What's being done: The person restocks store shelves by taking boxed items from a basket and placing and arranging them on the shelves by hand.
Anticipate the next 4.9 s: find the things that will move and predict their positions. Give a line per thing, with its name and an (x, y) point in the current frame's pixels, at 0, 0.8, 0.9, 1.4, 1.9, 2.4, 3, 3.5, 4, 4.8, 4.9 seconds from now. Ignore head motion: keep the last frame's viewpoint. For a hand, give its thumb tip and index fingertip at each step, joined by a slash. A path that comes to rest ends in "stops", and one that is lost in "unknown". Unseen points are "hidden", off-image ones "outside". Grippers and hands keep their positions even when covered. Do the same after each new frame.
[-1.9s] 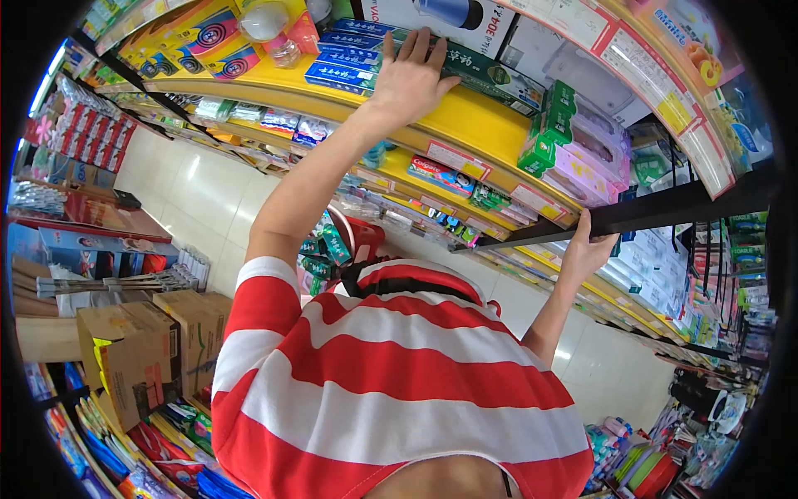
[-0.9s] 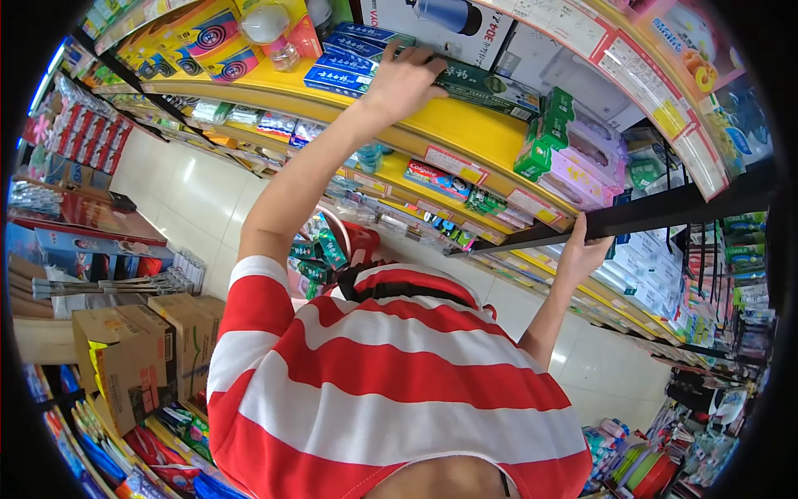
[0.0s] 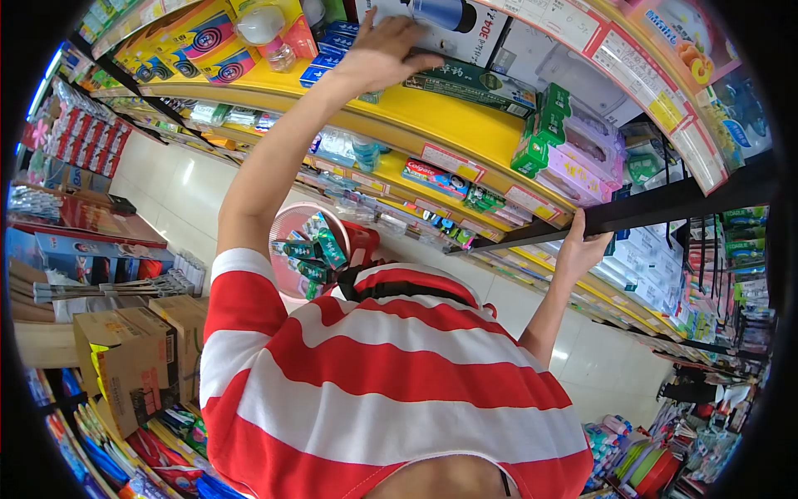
blue toothpaste box: (349, 31) (378, 39) (379, 39) (384, 39) (383, 39) (376, 37) stops
left hand: (434, 64)/(423, 30) (375, 34)/(358, 17) (375, 33)/(357, 17) (377, 32)/(357, 20) (397, 45)/(367, 19) (406, 54)/(371, 21) (409, 53)/(371, 22) (395, 47)/(373, 27) (434, 90)/(435, 52) (441, 85)/(438, 46) (422, 97)/(418, 66)

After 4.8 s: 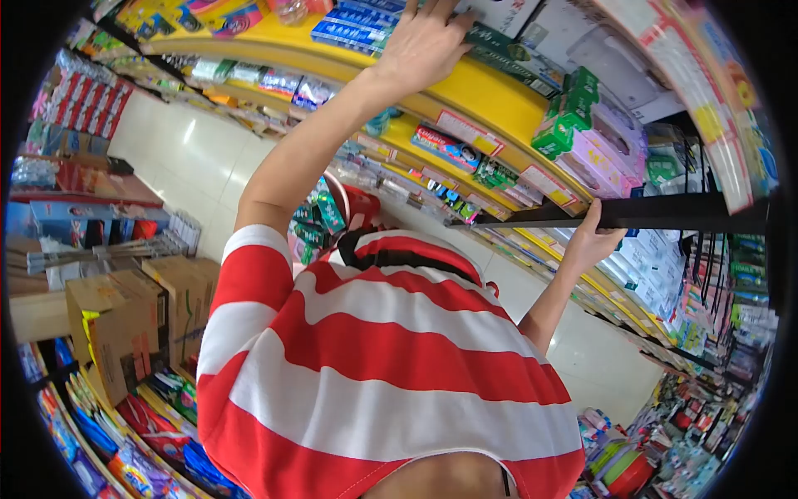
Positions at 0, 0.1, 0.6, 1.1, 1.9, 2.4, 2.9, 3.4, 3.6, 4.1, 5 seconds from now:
dark green toothpaste box: hidden hidden (299, 223) (311, 232) (293, 210) (287, 210) (310, 137) (466, 87) (483, 83) (508, 78) (511, 82)
left hand: (467, 50)/(468, 9) (446, 59)/(446, 25) (320, 232)/(297, 227) (319, 242)/(304, 250) (314, 198)/(298, 220) (297, 206)/(302, 207) (319, 201)/(291, 170) (390, 117)/(401, 81) (408, 94)/(425, 63) (445, 69)/(468, 52) (468, 79)/(475, 57)

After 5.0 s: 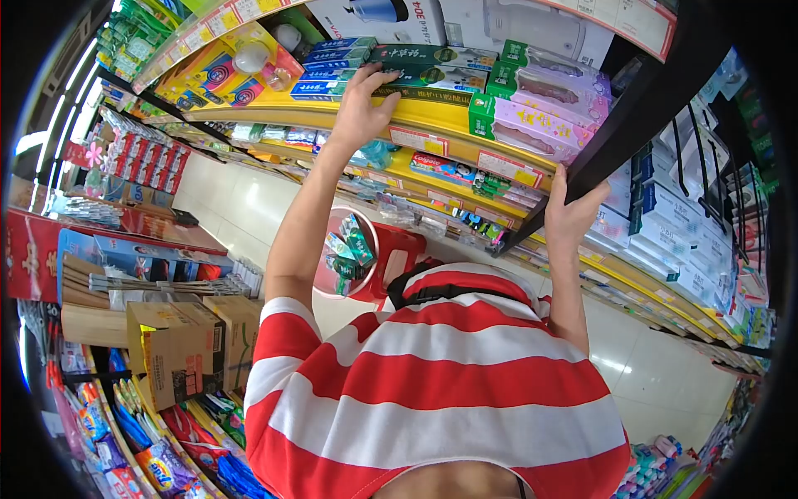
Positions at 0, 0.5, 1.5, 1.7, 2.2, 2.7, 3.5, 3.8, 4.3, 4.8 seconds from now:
left hand: (395, 95)/(395, 74) (391, 97)/(395, 76) (367, 52)/(359, 35) (365, 54)/(360, 37) (348, 80)/(343, 56) (340, 91)/(336, 74) (355, 90)/(338, 69) (417, 99)/(394, 53) (388, 95)/(358, 61) (323, 269)/(312, 276)

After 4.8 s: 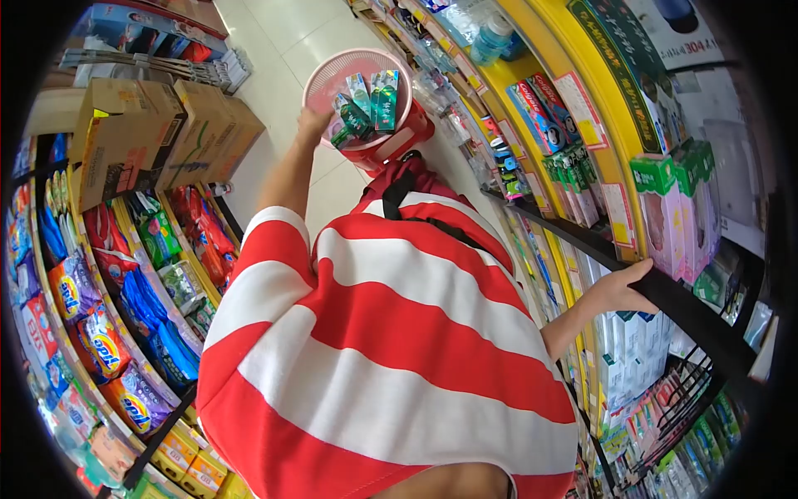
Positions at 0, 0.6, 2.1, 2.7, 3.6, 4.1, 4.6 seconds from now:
purple and green Darlie box: (337, 132) (336, 129) (512, 127) (580, 270) (721, 213) stops
left hand: (334, 112)/(316, 111) (356, 131)/(340, 143) (435, 138)/(470, 83) (536, 252)/(604, 228) (716, 199)/(731, 163) (693, 196)/(697, 133) (675, 241)/(698, 167)
right hand: (647, 256)/(663, 289) (650, 258)/(667, 289) (644, 292)/(659, 327) (606, 326)/(629, 302) (579, 294)/(605, 283) (583, 301)/(603, 293) (631, 292)/(649, 307)

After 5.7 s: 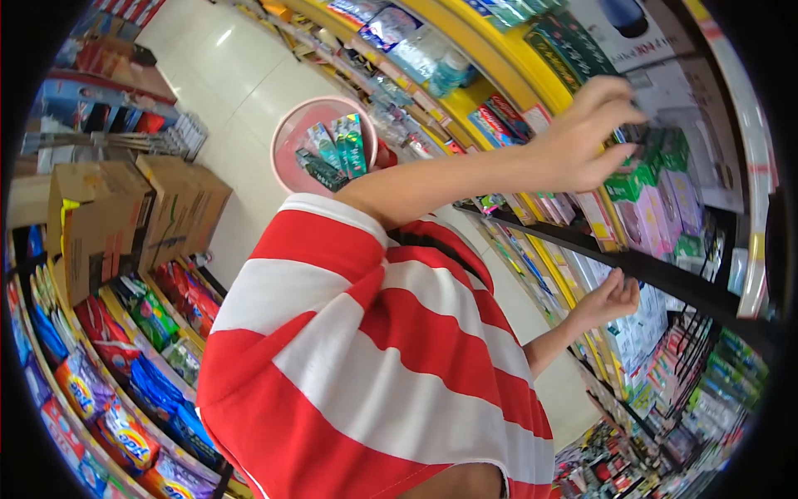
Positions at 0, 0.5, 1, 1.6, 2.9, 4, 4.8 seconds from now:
dark green toothpaste box: (350, 147) (344, 150) (351, 142) (350, 136) (586, 108) (574, 99) (574, 99)
left hand: (628, 154)/(640, 126) (356, 175)/(331, 166) (369, 167)/(351, 163) (332, 179)/(338, 159) (547, 76)/(578, 55) (301, 121)/(282, 117) (339, 178)/(333, 180)
right hand: (617, 272)/(632, 283) (622, 248)/(639, 266) (621, 253)/(638, 267) (619, 253)/(638, 266) (624, 256)/(640, 267) (618, 250)/(634, 268) (617, 252)/(630, 271)

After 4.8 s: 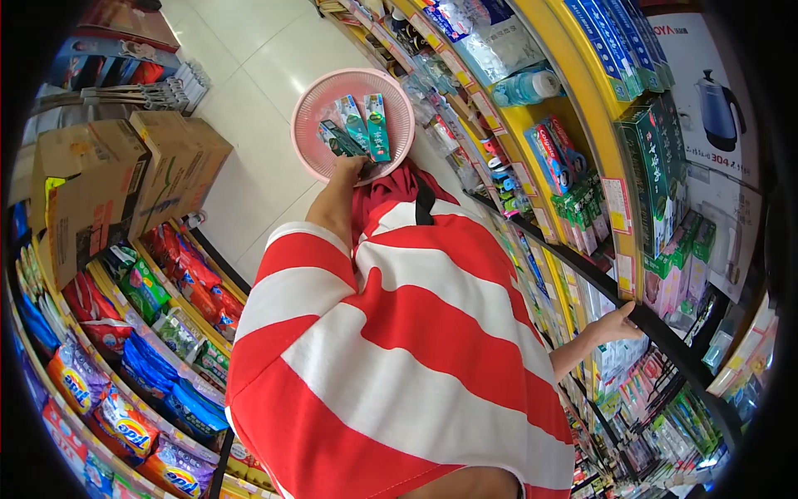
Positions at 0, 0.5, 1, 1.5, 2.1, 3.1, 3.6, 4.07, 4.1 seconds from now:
dark green toothpaste box: (343, 142) (342, 134) (482, 157) (689, 194) (687, 167) stops
left hand: (364, 159)/(356, 159) (349, 168)/(325, 160) (411, 192)/(425, 141) (691, 182)/(708, 162) (694, 149)/(706, 143) (375, 149)/(359, 147) (393, 159)/(381, 155) (386, 150)/(384, 150) (385, 150)/(385, 149)

